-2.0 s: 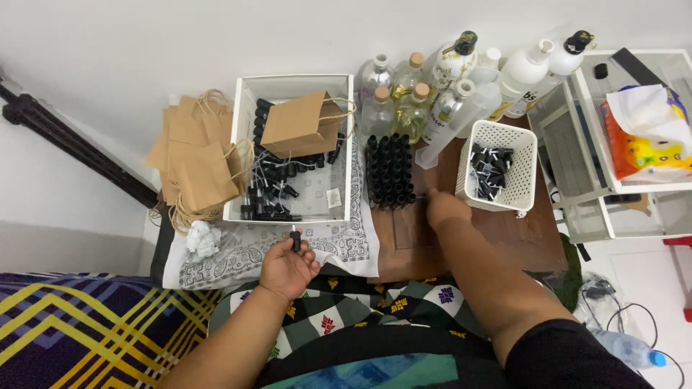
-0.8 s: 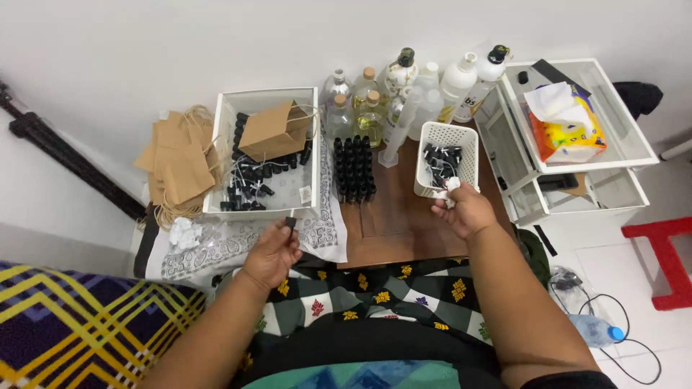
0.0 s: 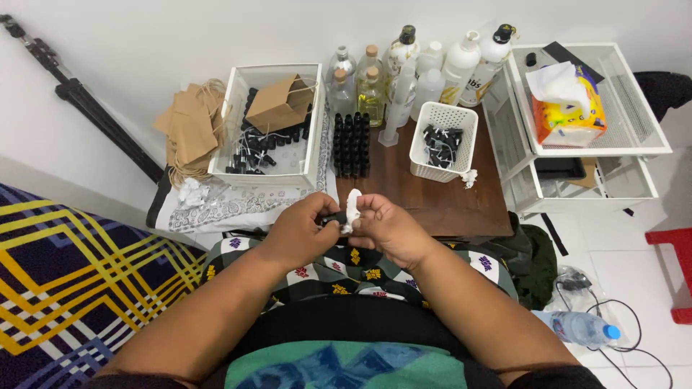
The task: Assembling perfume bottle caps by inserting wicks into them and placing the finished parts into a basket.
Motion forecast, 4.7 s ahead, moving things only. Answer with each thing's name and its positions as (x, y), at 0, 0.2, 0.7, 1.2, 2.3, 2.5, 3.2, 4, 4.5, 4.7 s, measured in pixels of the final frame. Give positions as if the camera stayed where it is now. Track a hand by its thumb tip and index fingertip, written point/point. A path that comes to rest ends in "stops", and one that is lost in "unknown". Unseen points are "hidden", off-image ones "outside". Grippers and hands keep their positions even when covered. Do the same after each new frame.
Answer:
black spray pump with tube: (334, 218) (333, 222) (327, 234) (322, 227) (281, 216) (232, 196) (227, 207) (258, 212) (332, 234) (336, 233)
crumpled white tissue: (351, 209) (349, 216) (342, 227) (338, 232) (308, 242) (334, 207) (371, 200) (364, 212) (356, 234) (353, 233)
left hand: (337, 227)/(336, 213) (338, 224)/(337, 214) (330, 235)/(333, 225) (324, 230)/(331, 218) (286, 224)/(282, 213) (228, 195)/(240, 195) (222, 198)/(230, 207) (253, 202)/(259, 212) (337, 241)/(335, 244) (335, 239)/(336, 243)
right hand: (354, 223)/(352, 205) (351, 232)/(351, 211) (345, 236)/(342, 220) (337, 228)/(332, 224) (314, 240)/(309, 240) (338, 204)/(334, 205) (373, 200)/(374, 202) (364, 208)/(362, 211) (337, 238)/(335, 235) (337, 238)/(334, 232)

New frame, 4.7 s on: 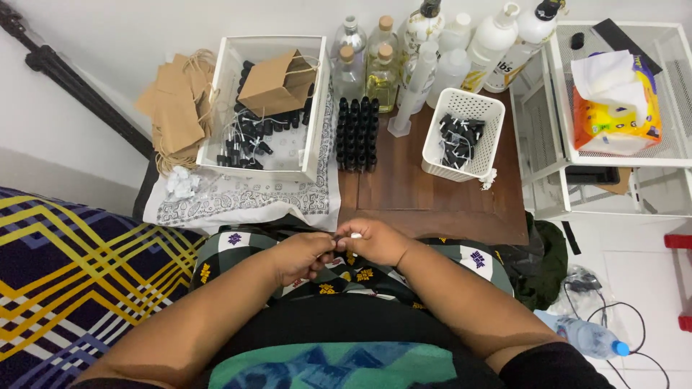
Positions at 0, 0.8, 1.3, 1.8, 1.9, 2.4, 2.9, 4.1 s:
black spray pump with tube: (336, 239) (300, 209) (262, 169) stops
crumpled white tissue: (356, 236) (398, 217) (410, 217) (411, 218) (412, 219) (404, 202) (360, 206) (355, 271)
black spray pump with tube: hidden hidden hidden hidden (260, 139) (273, 117) (378, 188) (333, 246)
small clear plastic cap: hidden hidden hidden hidden hidden (280, 105) (390, 182) hidden
left hand: (335, 243)/(337, 246) (308, 202)/(304, 196) (258, 164)/(258, 163) (254, 154)/(252, 158) (256, 152)/(253, 147) (261, 146)/(261, 135) (342, 212)/(336, 200) (339, 262)/(338, 246)
right hand: (338, 241)/(335, 233) (390, 202)/(393, 207) (403, 203)/(403, 210) (402, 204)/(406, 213) (403, 204)/(405, 212) (408, 206)/(404, 189) (366, 210)/(360, 195) (335, 237)/(350, 261)

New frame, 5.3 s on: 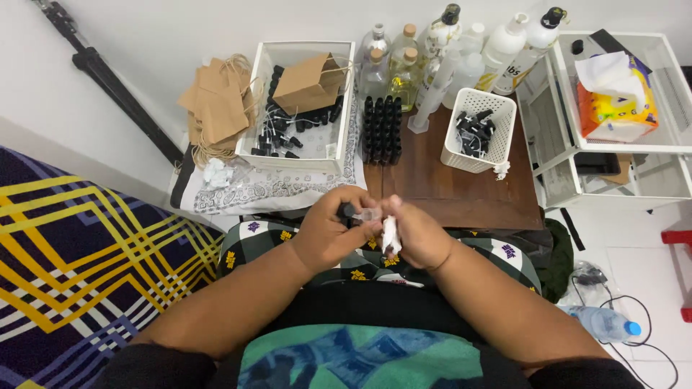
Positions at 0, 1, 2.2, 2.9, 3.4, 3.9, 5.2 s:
crumpled white tissue: (390, 234) (374, 215) (370, 218) (370, 219) (387, 212) (391, 215) (392, 219)
black spray pump with tube: (347, 213) (345, 209) (336, 205) (345, 214) (341, 197) (345, 200) (346, 219)
small clear plastic cap: (369, 215) (357, 216) (353, 215) (359, 219) (370, 205) (375, 207) (378, 216)
left hand: (381, 226)/(363, 213) (366, 224)/(362, 208) (360, 223)/(347, 215) (367, 225)/(351, 218) (371, 212)/(353, 207) (378, 213)/(359, 209) (379, 222)/(358, 226)
right hand: (387, 195)/(369, 226) (372, 220)/(370, 212) (370, 228)/(363, 217) (368, 219)/(366, 217) (388, 215)/(387, 207) (390, 219)/(389, 212) (394, 224)/(397, 220)

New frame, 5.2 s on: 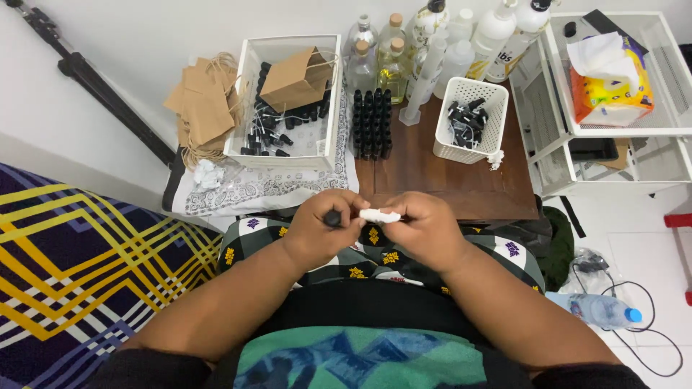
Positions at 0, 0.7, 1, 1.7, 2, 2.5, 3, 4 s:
crumpled white tissue: (379, 216) (380, 228) (383, 234) (410, 233) (420, 226) (402, 212) (374, 205) (375, 208)
black spray pump with tube: (332, 218) (335, 241) (333, 214) (366, 219) (365, 199) (346, 194) (316, 179) (328, 197)
small clear plastic cap: (364, 214) (363, 231) (367, 231) (393, 224) (398, 219) (387, 209) (358, 199) (363, 207)
left hand: (366, 220)/(345, 224) (369, 243)/(348, 243) (364, 227)/(349, 221) (398, 233)/(381, 225) (392, 222)/(382, 205) (394, 216)/(368, 201) (350, 199)/(333, 187) (367, 207)/(344, 204)
right hand: (382, 221)/(384, 218) (380, 235)/(379, 229) (383, 237)/(384, 229) (413, 232)/(414, 230) (419, 229)/(423, 225) (401, 214)/(403, 213) (378, 208)/(378, 201) (379, 212)/(376, 201)

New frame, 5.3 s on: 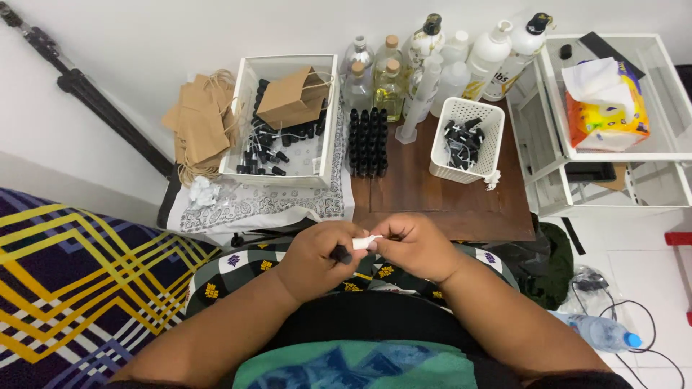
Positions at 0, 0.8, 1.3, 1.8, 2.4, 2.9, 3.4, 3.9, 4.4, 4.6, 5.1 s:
crumpled white tissue: (365, 242) (353, 242) (346, 241) (357, 235) (377, 242) (389, 226) (392, 233) (457, 177) (376, 249) (376, 254) (379, 261)
black spray pump with tube: (342, 254) (322, 266) (304, 240) (317, 243) (352, 249) (324, 212) (337, 214) (328, 204) (355, 228) (355, 231) (360, 236)
small clear plastic cap: (358, 243) (341, 245) (336, 240) (344, 238) (372, 243) (363, 220) (368, 227) (462, 158) hidden hidden hidden
left hand: (369, 251)/(353, 250) (348, 250)/(332, 262) (340, 244)/(319, 245) (346, 245)/(329, 247) (378, 247)/(362, 254) (366, 222)/(340, 219) (359, 221)/(349, 223) (330, 210)/(341, 207) (345, 236)/(345, 222) (347, 240)/(341, 232) (345, 237)/(337, 241)
right hand: (373, 242)/(372, 244) (360, 242)/(361, 240) (354, 243)/(350, 237) (358, 249)/(359, 224) (383, 242)/(383, 250) (399, 227)/(403, 228) (370, 242)/(370, 211) (461, 155)/(457, 164) (371, 209)/(346, 221) (370, 220)/(349, 220) (378, 226)/(345, 227)

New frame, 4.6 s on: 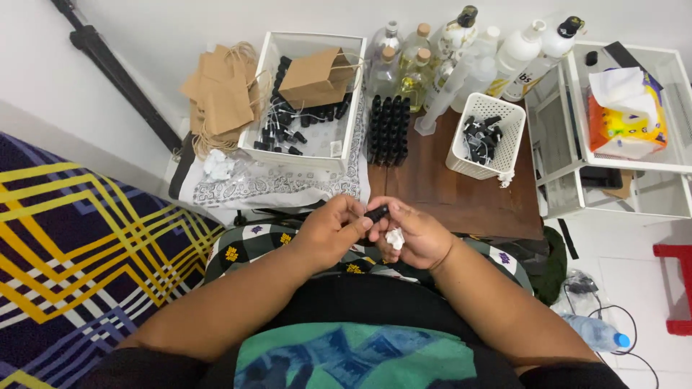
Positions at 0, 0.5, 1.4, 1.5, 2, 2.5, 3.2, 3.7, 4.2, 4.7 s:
crumpled white tissue: (396, 238) (398, 244) (419, 244) (422, 243) (419, 244) (414, 245) (410, 249) (411, 252) (399, 256) (382, 243)
black spray pump with tube: (376, 214) (381, 219) (411, 218) (409, 218) (408, 220) (405, 224) (399, 227) (396, 229) (386, 227) (366, 231)
left hand: (370, 222)/(362, 214) (367, 219)/(358, 222) (358, 214)/(360, 204) (358, 215)/(360, 204) (350, 205)/(354, 199) (360, 216)/(361, 213) (371, 229)/(370, 226) (374, 225)/(374, 223) (363, 211)/(376, 216) (365, 218)/(373, 209)
right hand: (392, 204)/(370, 202) (400, 210)/(367, 209) (429, 229)/(390, 207) (426, 231)/(396, 210) (420, 232)/(397, 213) (413, 235)/(392, 219) (404, 241)/(388, 222) (401, 242)/(385, 222) (384, 246)/(374, 212) (363, 254)/(362, 199)

